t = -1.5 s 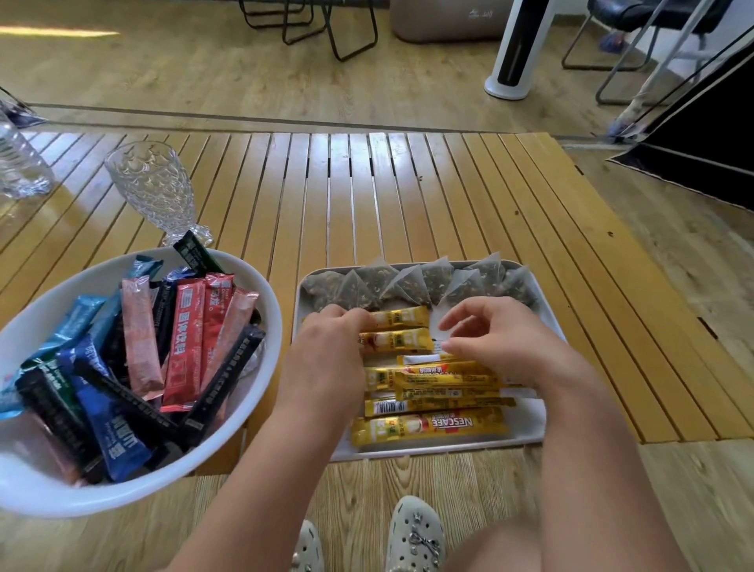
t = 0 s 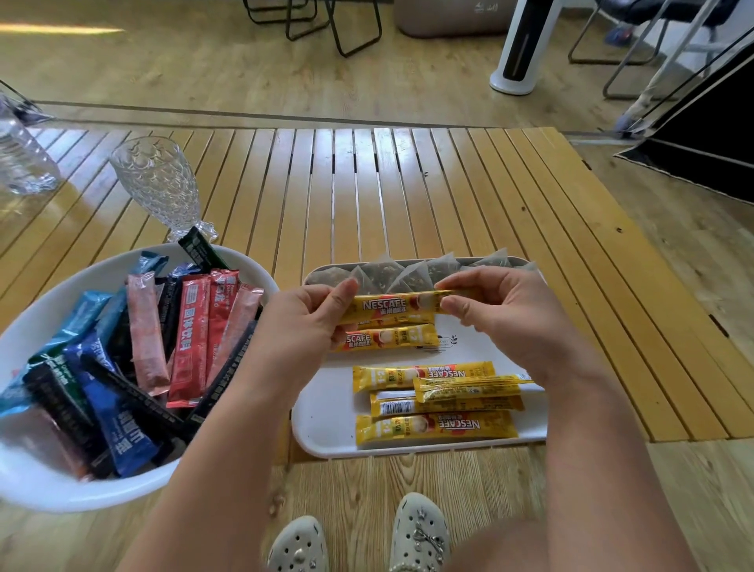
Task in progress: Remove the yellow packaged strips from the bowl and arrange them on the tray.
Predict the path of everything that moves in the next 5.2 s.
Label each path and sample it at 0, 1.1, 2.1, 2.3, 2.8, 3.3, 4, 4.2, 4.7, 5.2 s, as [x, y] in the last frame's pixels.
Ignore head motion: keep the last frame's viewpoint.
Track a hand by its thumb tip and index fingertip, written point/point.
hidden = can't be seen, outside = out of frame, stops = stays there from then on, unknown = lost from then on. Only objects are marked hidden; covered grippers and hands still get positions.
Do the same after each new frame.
yellow Nescafe stick: [395, 305] [399, 352] stops
yellow Nescafe stick: [422, 374] [430, 368] [395, 280] [424, 270] [380, 341] [402, 368] [392, 370] stops
yellow Nescafe stick: [469, 387] [469, 387] [469, 387] [469, 387] [469, 387] [469, 387] [453, 331] [417, 322] [383, 302] [411, 304]
left hand: [358, 280]/[366, 308] [415, 376]/[403, 354] [392, 284]/[383, 252] [398, 307]/[400, 297] [359, 348]/[355, 339] [376, 364]/[378, 360] [387, 315]/[395, 323] [355, 299]/[365, 313] [371, 273]/[357, 247] [379, 316]/[388, 313]
right hand: [441, 301]/[437, 284] [451, 367]/[451, 352] [391, 300]/[388, 298] [397, 293]/[394, 289] [435, 318]/[433, 325] [428, 340]/[438, 338] [497, 275]/[481, 307] [458, 304]/[455, 311] [402, 347]/[397, 345] [414, 322]/[412, 314]

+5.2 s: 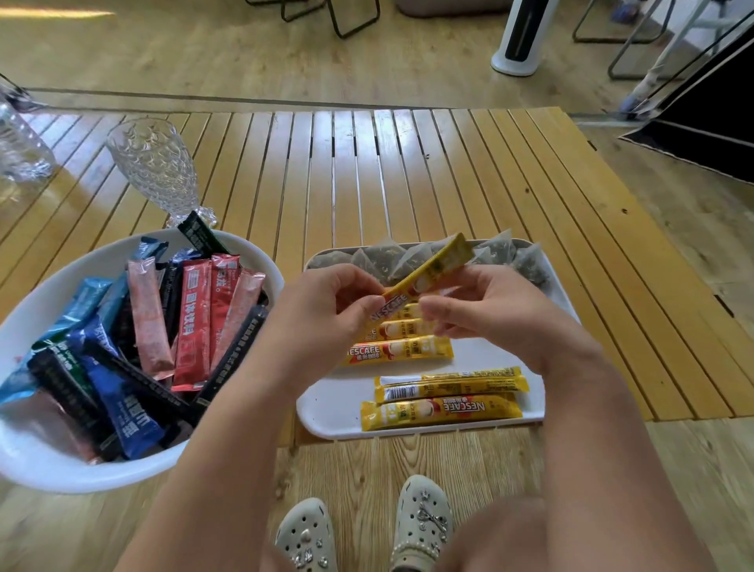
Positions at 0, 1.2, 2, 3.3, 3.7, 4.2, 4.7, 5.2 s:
yellow Nescafe stick: [415, 283] [425, 360] stops
yellow Nescafe stick: [450, 384] [458, 368] [424, 284] [427, 383] stops
yellow Nescafe stick: [441, 410] [441, 410] [441, 410] [462, 385] [416, 318] [414, 334] [403, 411] [426, 418]
left hand: [382, 297]/[390, 294] [419, 361]/[423, 363] [409, 313]/[411, 310] [428, 383]/[427, 363] [387, 280]/[407, 228] [392, 364]/[382, 355] [374, 400]/[366, 390] [420, 316]/[399, 285]
right hand: [417, 303]/[416, 295] [483, 282]/[473, 323] [424, 265]/[423, 275] [460, 299]/[468, 333] [402, 310]/[395, 316] [460, 319]/[457, 315] [457, 394]/[463, 383] [460, 310]/[444, 299]

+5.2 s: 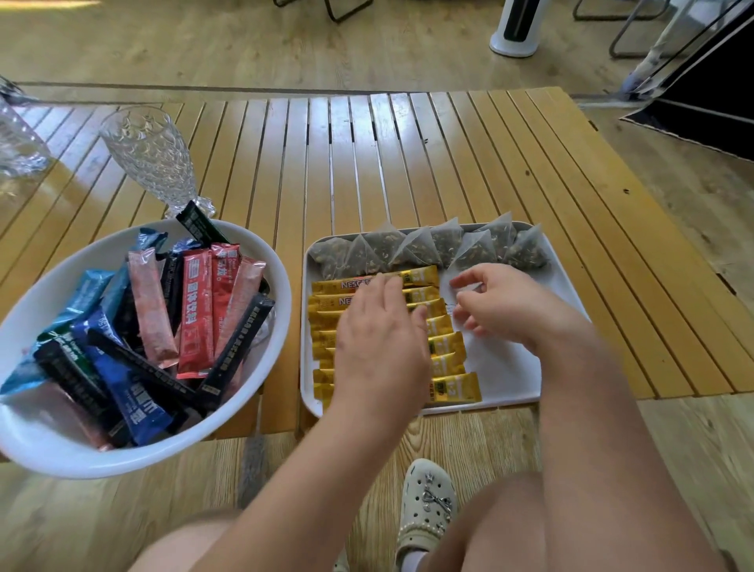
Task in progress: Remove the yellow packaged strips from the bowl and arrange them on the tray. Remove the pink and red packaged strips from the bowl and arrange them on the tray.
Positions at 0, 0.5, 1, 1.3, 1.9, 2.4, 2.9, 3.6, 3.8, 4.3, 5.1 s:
red drink stick packet: [197, 313] [197, 313] [197, 313] [197, 313] [197, 313] [197, 313] [197, 313] [197, 313] [212, 265] [150, 221] [192, 240]
red drink stick packet: [224, 287] [224, 287] [224, 287] [224, 287] [224, 287] [224, 287] [224, 287] [224, 287] [224, 287] [236, 297] [242, 197]
brown stick packet: hidden hidden hidden hidden hidden hidden hidden hidden hidden [182, 216] [236, 217]
left hand: [421, 300]/[399, 270] [407, 310]/[382, 262] [402, 313]/[377, 264] [399, 310]/[370, 261] [405, 320]/[382, 267] [407, 324]/[385, 271] [344, 271]/[340, 259] [246, 276]/[178, 275] [262, 287]/[187, 273] [190, 233]/[168, 217] [247, 197]/[260, 198]
right hand: [461, 294]/[445, 283] [460, 282]/[429, 287] [460, 275]/[442, 288] [454, 273]/[440, 294] [457, 300]/[446, 317] [469, 291]/[457, 309] [441, 258]/[422, 266] [269, 295]/[249, 284] [268, 295]/[253, 275] [266, 284]/[248, 265] [274, 238]/[246, 224]

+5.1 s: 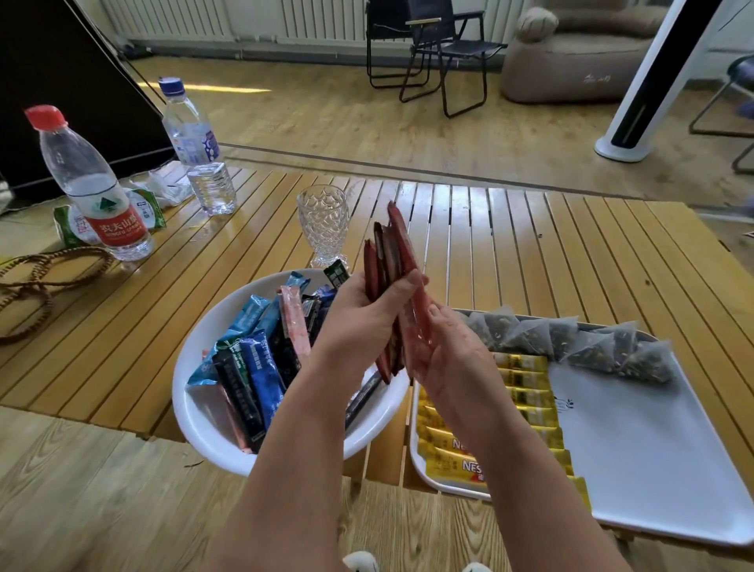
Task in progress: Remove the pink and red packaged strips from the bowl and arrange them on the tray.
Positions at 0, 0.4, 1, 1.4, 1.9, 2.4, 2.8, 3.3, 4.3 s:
red drink stick packet: [376, 301] [396, 304] [329, 275] [391, 276] [432, 304] [447, 314] [449, 314] [446, 314] [413, 307]
red drink stick packet: [409, 271] [430, 280] [369, 294] [396, 273] [440, 326] [456, 340] [457, 344] [454, 345] [417, 340]
pink stick packet: [295, 322] [295, 322] [295, 322] [295, 322] [295, 322] [335, 317] [335, 313] [336, 315] [261, 218]
pink stick packet: hidden hidden hidden hidden [413, 357] [424, 356] [424, 355] [421, 359] [387, 350]
brown stick packet: [391, 283] [408, 276] [363, 389] [361, 373] [360, 355] stops
left hand: [415, 273]/[420, 274] [419, 272]/[436, 285] [346, 248]/[369, 261] [413, 289]/[414, 258] [308, 306]/[261, 318] [336, 336]/[315, 325] [330, 337]/[317, 330] [345, 345]/[321, 342] [324, 230]/[316, 251]
right hand: [424, 307]/[401, 291] [404, 325]/[393, 303] [371, 341]/[367, 311] [361, 351]/[369, 298] [410, 316]/[400, 322] [436, 311]/[417, 309] [444, 308]/[420, 303] [443, 308]/[416, 304] [399, 309]/[385, 300]

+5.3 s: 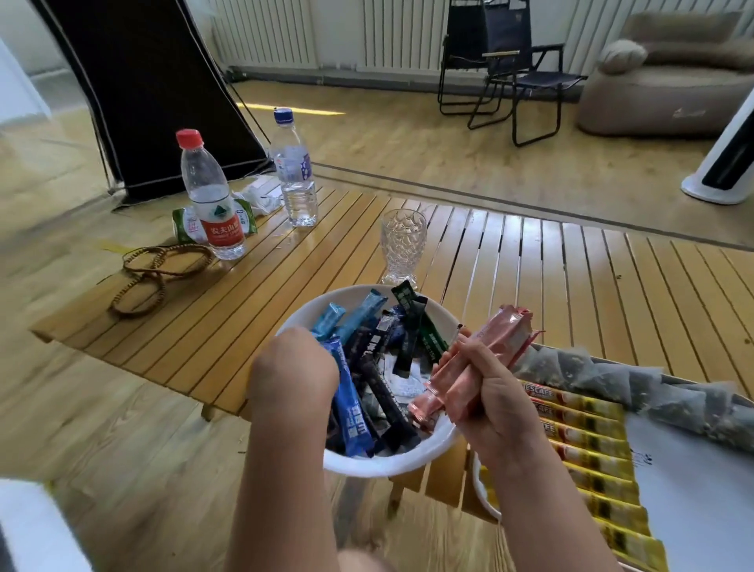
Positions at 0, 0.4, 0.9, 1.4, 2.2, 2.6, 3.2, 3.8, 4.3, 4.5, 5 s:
red drink stick packet: [501, 360] [459, 371] [475, 369] hidden hidden outside outside stops
pink stick packet: [469, 363] [428, 381] [440, 378] [559, 352] [746, 398] outside [694, 451] stops
pink stick packet: hidden [303, 334] [306, 306] [562, 351] [686, 389] [714, 426] [753, 478] [676, 352] [618, 356] [608, 349] [631, 346]
left hand: [304, 350]/[309, 354] [315, 362]/[303, 343] [309, 315]/[286, 294] [455, 336]/[467, 315] [412, 320]/[406, 309] [475, 328]/[472, 316] [516, 344]/[512, 332] [590, 355]/[628, 408] [537, 328]/[554, 357] [547, 327]/[564, 332] [610, 315]/[607, 302]
right hand: [451, 342]/[451, 339] [408, 362]/[412, 350] [423, 358]/[423, 348] [533, 337]/[532, 339] [626, 369]/[628, 368] [707, 493]/[732, 438] [730, 478]/[743, 465] [679, 365]/[676, 341] [648, 362]/[635, 333] [660, 359]/[627, 354] [634, 372]/[634, 349]

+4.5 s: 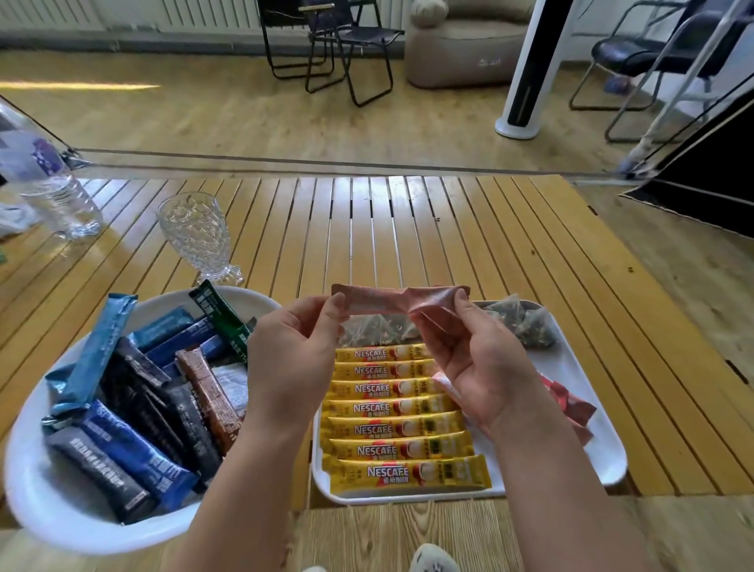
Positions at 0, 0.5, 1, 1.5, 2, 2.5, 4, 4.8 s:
pink stick packet: [445, 384] [445, 384] [445, 384] [445, 384] [445, 384] [485, 377] [394, 359] [418, 365]
pink stick packet: hidden hidden hidden hidden hidden hidden [494, 374] [424, 323]
pink stick packet: [401, 300] [404, 295] [415, 301] [390, 334] [393, 349] stops
left hand: [339, 294]/[355, 295] [361, 273]/[355, 260] [399, 328]/[379, 303] [349, 327]/[355, 317] [366, 349]/[362, 327] [363, 327]/[364, 320] [377, 350]/[363, 336] [400, 339]/[402, 332]
right hand: [452, 293]/[430, 295] [434, 312]/[429, 291] [434, 294]/[418, 290] [434, 321]/[432, 313] [448, 350]/[454, 349] [465, 331]/[474, 319] [484, 371]/[489, 360] [449, 305]/[457, 278]

